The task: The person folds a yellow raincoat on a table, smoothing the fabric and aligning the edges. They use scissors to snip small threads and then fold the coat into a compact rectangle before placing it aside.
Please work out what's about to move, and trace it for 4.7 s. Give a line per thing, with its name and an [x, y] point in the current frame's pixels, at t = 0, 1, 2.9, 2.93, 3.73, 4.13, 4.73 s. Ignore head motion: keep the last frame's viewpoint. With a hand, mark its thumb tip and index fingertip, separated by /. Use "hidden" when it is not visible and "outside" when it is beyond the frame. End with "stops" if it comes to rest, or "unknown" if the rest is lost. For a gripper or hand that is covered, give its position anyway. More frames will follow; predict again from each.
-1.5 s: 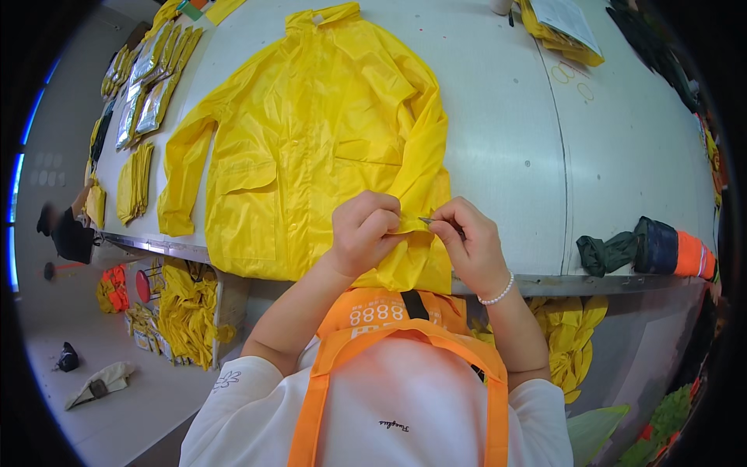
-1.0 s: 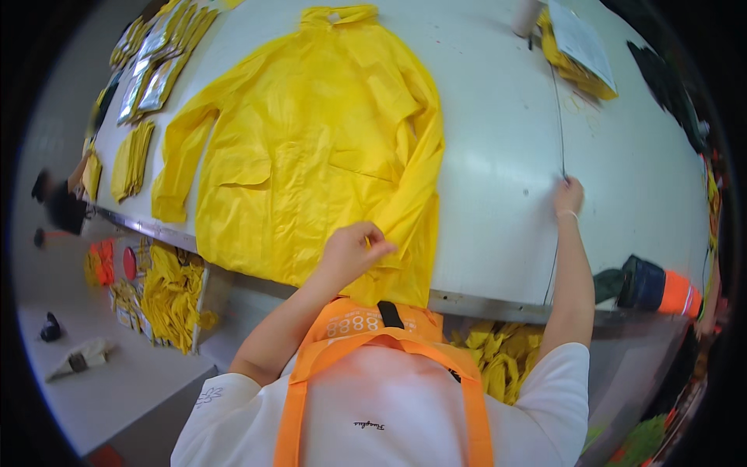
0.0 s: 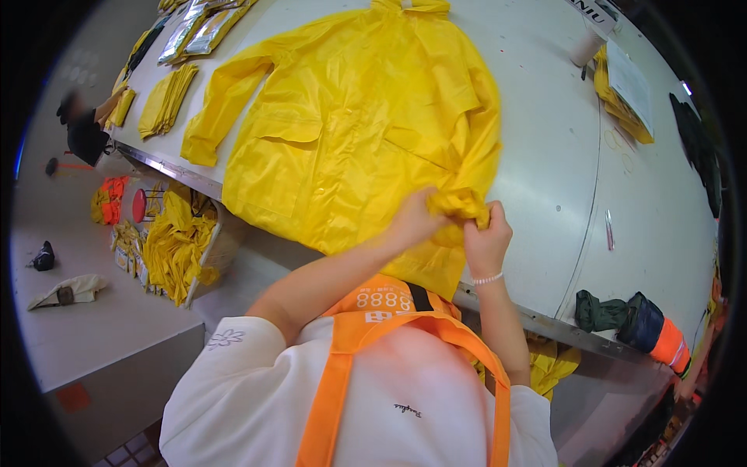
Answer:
yellow raincoat: [356, 134] [369, 138] [365, 131] [363, 136] [367, 150] [364, 154] [371, 156]
small thread scissors: [609, 230] [609, 230] [603, 229] [592, 225] [486, 236] [486, 248] [468, 261]
left hand: [449, 218]/[442, 193] [419, 224]/[414, 207] [390, 234]/[409, 220] [392, 234]/[409, 220] [419, 249]/[431, 235] [418, 248]/[428, 232] [430, 260]/[437, 246]
right hand: [469, 214]/[479, 214] [513, 273]/[518, 284] [597, 235]/[602, 231] [590, 233]/[595, 228] [454, 233]/[461, 231] [479, 255]/[480, 246] [452, 259]/[462, 254]

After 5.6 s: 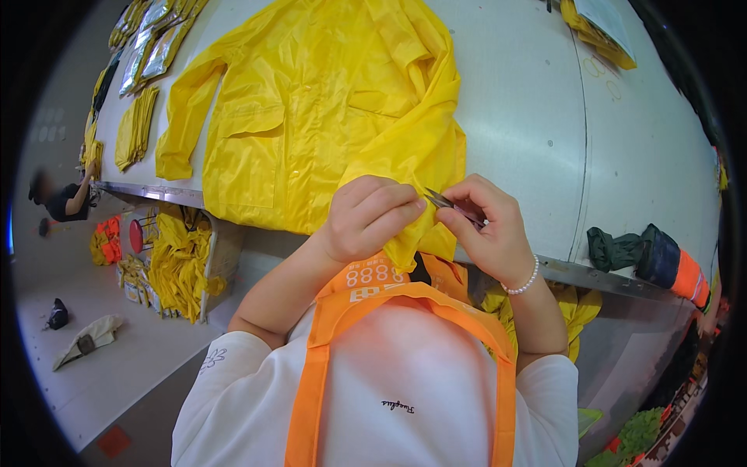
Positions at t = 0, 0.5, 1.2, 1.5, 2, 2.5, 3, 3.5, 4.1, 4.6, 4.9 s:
yellow raincoat: [327, 123] [323, 96] [304, 93] [198, 93] [145, 305] [244, 353] [216, 143] [266, 126] [243, 104] [282, 82] [303, 93]
small thread scissors: [453, 207] [586, 137] [616, 160] stops
left hand: [413, 222]/[416, 203] [338, 256]/[356, 237] [372, 77]/[359, 66] [129, 167]/[136, 139] [50, 334]/[56, 335] [107, 306]/[106, 289] [170, 243]/[162, 237] [200, 151]/[193, 141] [185, 118]/[175, 108] [203, 114]/[192, 99] [193, 129]/[183, 118]
right hand: [440, 215]/[451, 206] [580, 140]/[584, 140] [384, 121]/[381, 103] [424, 98]/[425, 85] [400, 196]/[399, 178] unknown

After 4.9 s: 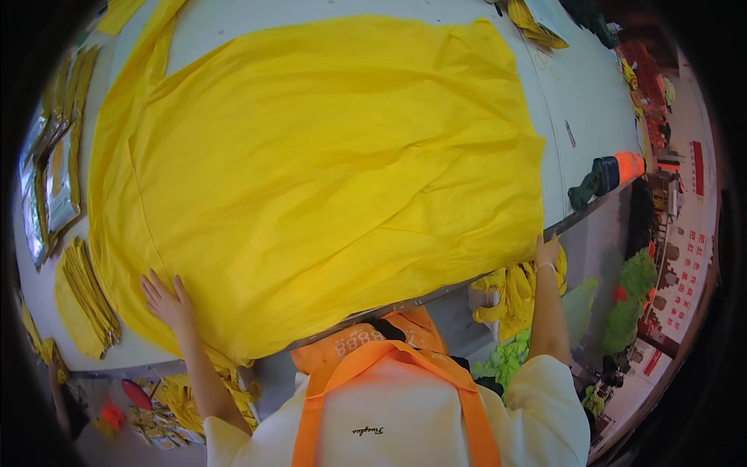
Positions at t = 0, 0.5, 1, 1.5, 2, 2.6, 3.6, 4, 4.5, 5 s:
yellow raincoat: [321, 175] [349, 194] [404, 190] [393, 166] [438, 143] [514, 93] [469, 138] [405, 160] [333, 189] [336, 184]
left hand: [172, 272]/[147, 265] [213, 308]/[191, 309] [193, 317]/[179, 323] [273, 215]/[248, 210] [399, 61]/[389, 37] outside [370, 99]/[347, 77] [259, 277]/[227, 283] [188, 334]/[189, 337] [203, 261]/[174, 255]
right hand: [536, 232]/[547, 230] [532, 239]/[529, 239] [591, 226]/[593, 227] [538, 146]/[538, 139] [495, 37]/[488, 29] [576, 26]/[567, 22] [542, 132]/[549, 115] [518, 196]/[520, 173] [416, 236]/[414, 206] [386, 197]/[387, 165]

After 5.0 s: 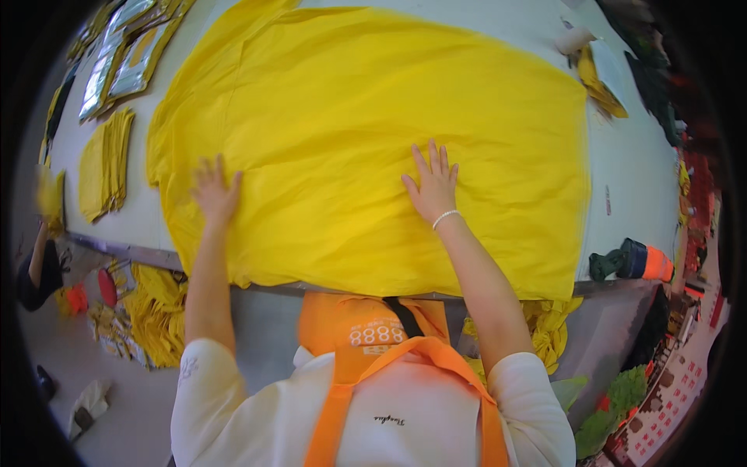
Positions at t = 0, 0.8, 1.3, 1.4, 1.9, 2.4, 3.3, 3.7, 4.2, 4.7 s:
yellow raincoat: [373, 152] [342, 172] [332, 140] [340, 134] [347, 133] [321, 116] [305, 118] [308, 119] [384, 125] [426, 140]
left hand: [230, 172]/[208, 155] [190, 264]/[198, 273] [115, 181]/[137, 168] [130, 145]/[145, 143] [168, 194]/[158, 186] [165, 178]/[166, 186] [153, 188]/[156, 190] [166, 183]/[161, 193] [167, 189]/[161, 194] [157, 198]/[152, 201]
right hand: [414, 183]/[426, 154] [545, 293]/[555, 290] [612, 203]/[604, 197] [603, 165]/[597, 162] [425, 181]/[424, 176] [371, 190]/[377, 179] [409, 203]/[406, 204] [406, 189]/[435, 172] [483, 212]/[505, 206] [576, 217]/[585, 218]

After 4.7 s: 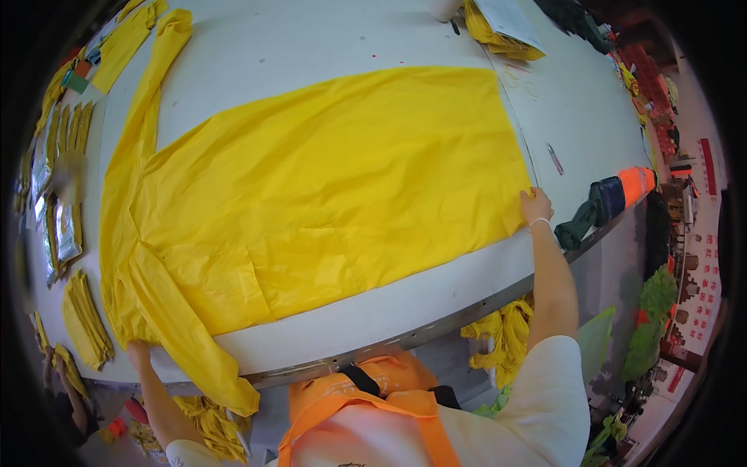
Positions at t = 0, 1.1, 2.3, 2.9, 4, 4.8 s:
yellow raincoat: [321, 204] [257, 239] [242, 250] [232, 243] [260, 265] [236, 299]
left hand: [136, 337]/[134, 340] [140, 333]/[138, 337] [211, 294]/[192, 260] [192, 304]/[169, 275] [132, 322]/[126, 313] [182, 345]/[163, 333]
right hand: [524, 195]/[536, 189] [347, 333]/[343, 327] [414, 246]/[416, 253] [340, 243]/[332, 218] [484, 218]/[469, 196] [280, 293]/[255, 271]

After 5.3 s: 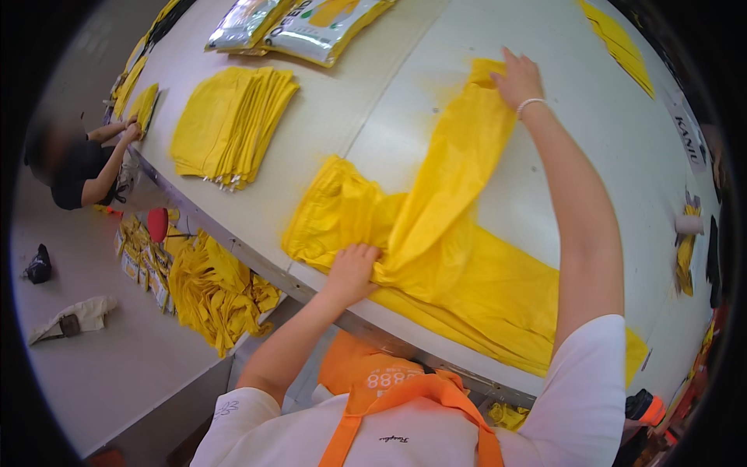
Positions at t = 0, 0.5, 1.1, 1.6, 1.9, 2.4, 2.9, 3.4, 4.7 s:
yellow raincoat: [461, 274] [443, 271] [507, 325] [520, 303] [552, 324] [555, 326] [544, 316] [552, 312] [392, 248]
left hand: [376, 281]/[377, 256] [367, 243]/[371, 233] [348, 183]/[355, 184] [437, 253]/[425, 212] [530, 328]/[551, 289] [548, 335]/[567, 304] [554, 334]/[571, 301] [528, 316]/[532, 272] [282, 188]/[301, 187]

